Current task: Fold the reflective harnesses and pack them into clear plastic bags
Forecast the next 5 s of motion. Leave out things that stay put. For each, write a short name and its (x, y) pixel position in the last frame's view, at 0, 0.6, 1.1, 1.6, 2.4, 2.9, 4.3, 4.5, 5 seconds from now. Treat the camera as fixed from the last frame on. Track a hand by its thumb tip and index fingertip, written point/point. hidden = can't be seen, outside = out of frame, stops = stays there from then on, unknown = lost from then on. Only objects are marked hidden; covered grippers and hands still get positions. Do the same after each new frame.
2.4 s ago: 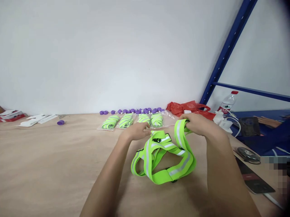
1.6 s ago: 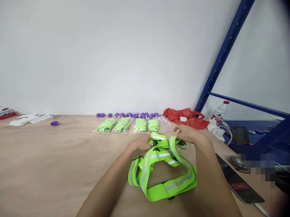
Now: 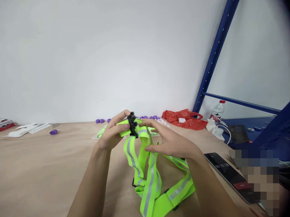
neon green reflective harness: (152, 166) (146, 166) (143, 168) (150, 169) (143, 171) (139, 167) (153, 166) (154, 163) (148, 155)
left hand: (132, 124)/(131, 122) (107, 105)/(114, 126) (108, 105)/(116, 124) (90, 105)/(101, 120) (82, 105)/(92, 121) (99, 100)/(107, 119) (136, 121)/(131, 115) (134, 116)/(128, 112) (121, 108)/(113, 106)
right hand: (146, 148)/(138, 125) (140, 144)/(134, 131) (139, 135)/(139, 128) (139, 141)/(141, 123) (155, 118)/(146, 117) (132, 138)/(133, 134) (137, 135)/(144, 136) (139, 139)/(143, 137) (146, 147)/(149, 144)

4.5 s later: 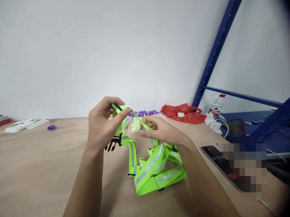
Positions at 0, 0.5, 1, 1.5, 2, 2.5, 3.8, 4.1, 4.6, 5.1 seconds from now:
neon green reflective harness: (152, 157) (146, 148) (135, 143) (134, 135) (145, 149) (140, 146) (132, 149) (135, 150) (136, 150) (135, 155)
left hand: (131, 109)/(125, 105) (116, 101)/(108, 99) (79, 100)/(62, 97) (95, 102)/(87, 99) (133, 136)/(130, 130) (145, 125)/(146, 125) (128, 123)/(120, 128) (128, 123)/(119, 128) (127, 121)/(121, 124) (129, 110)/(125, 115)
right hand: (137, 133)/(141, 131) (144, 141)/(147, 138) (148, 137)/(149, 136) (155, 127)/(152, 128) (152, 119)/(152, 121) (144, 120)/(144, 107) (139, 124)/(144, 121) (145, 125)/(146, 128) (152, 113)/(153, 117) (141, 117)/(144, 122)

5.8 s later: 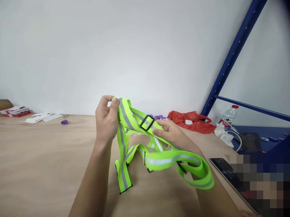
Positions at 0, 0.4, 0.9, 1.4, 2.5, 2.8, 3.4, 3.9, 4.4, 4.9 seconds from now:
neon green reflective harness: (147, 145) (111, 145) (121, 140) (124, 140) (134, 143) (135, 146) (136, 144) (141, 150) (148, 152) (152, 152)
left hand: (121, 97)/(117, 104) (98, 94)/(97, 102) (116, 93)/(113, 101) (113, 93)/(121, 97) (137, 107)/(127, 91) (140, 109)/(131, 90) (129, 110)/(128, 101) (144, 121)/(142, 120) (161, 139)/(144, 111) (156, 126)/(162, 108)
right hand: (149, 132)/(147, 130) (152, 129)/(154, 132) (137, 147)/(140, 148) (153, 127)/(153, 127) (143, 140)/(140, 135) (142, 138)/(142, 137) (161, 117)/(162, 119) (167, 112)/(166, 117) (167, 112)/(166, 116) (169, 111)/(169, 115)

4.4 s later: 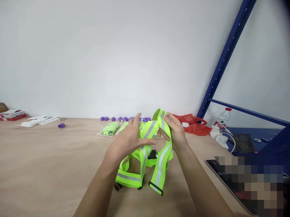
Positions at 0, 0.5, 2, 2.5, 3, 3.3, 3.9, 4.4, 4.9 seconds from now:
neon green reflective harness: (145, 154) (149, 153) (152, 151) (160, 152) (160, 142) (158, 137) (148, 142) (147, 146) (156, 147)
left hand: (157, 141)/(142, 114) (152, 129)/(158, 111) (155, 129)/(150, 134) (167, 156)/(158, 149) (155, 137)/(158, 134) (141, 124)/(142, 127) (120, 108)/(118, 102) (116, 104)/(117, 93) (146, 136)/(140, 141)
right hand: (163, 115)/(162, 119) (165, 114)/(164, 118) (182, 109)/(185, 114) (191, 107)/(194, 112) (204, 106)/(205, 111) (201, 106)/(202, 111) (174, 112)/(173, 114) (167, 115)/(166, 115) (168, 111)/(166, 112)

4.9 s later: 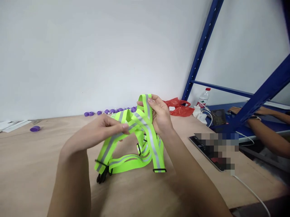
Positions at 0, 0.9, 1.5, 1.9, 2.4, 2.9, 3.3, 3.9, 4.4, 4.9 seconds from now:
neon green reflective harness: (138, 136) (132, 138) (132, 132) (136, 141) (148, 150) (139, 163) (137, 161) (131, 149) (116, 159) (120, 157)
left hand: (127, 126)/(121, 132) (131, 110)/(128, 117) (107, 115)/(109, 93) (51, 96)/(35, 77) unknown
right hand: (148, 96)/(148, 97) (129, 117)/(138, 123) (148, 102)/(146, 105) (198, 80)/(194, 79) (180, 85)/(176, 90) (135, 119)/(150, 125) (136, 114)/(152, 122) outside/(109, 204) (181, 161)/(170, 159) (147, 167)/(142, 169)

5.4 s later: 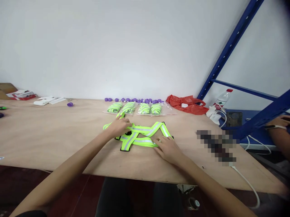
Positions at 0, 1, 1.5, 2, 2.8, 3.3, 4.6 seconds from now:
neon green reflective harness: (138, 133) (141, 137) (146, 132) (148, 127) (147, 132) (148, 132) (140, 126)
left hand: (129, 129)/(132, 126) (133, 125)/(127, 129) (133, 124)/(134, 130) (133, 128)/(134, 128) (122, 115)/(119, 123) (126, 121)/(127, 122) (98, 103)/(96, 100)
right hand: (155, 147)/(152, 142) (164, 148)/(164, 140) (152, 123)/(150, 123) (156, 120)/(157, 118) (158, 124)/(160, 129) (154, 138)/(156, 140) (177, 158)/(175, 158)

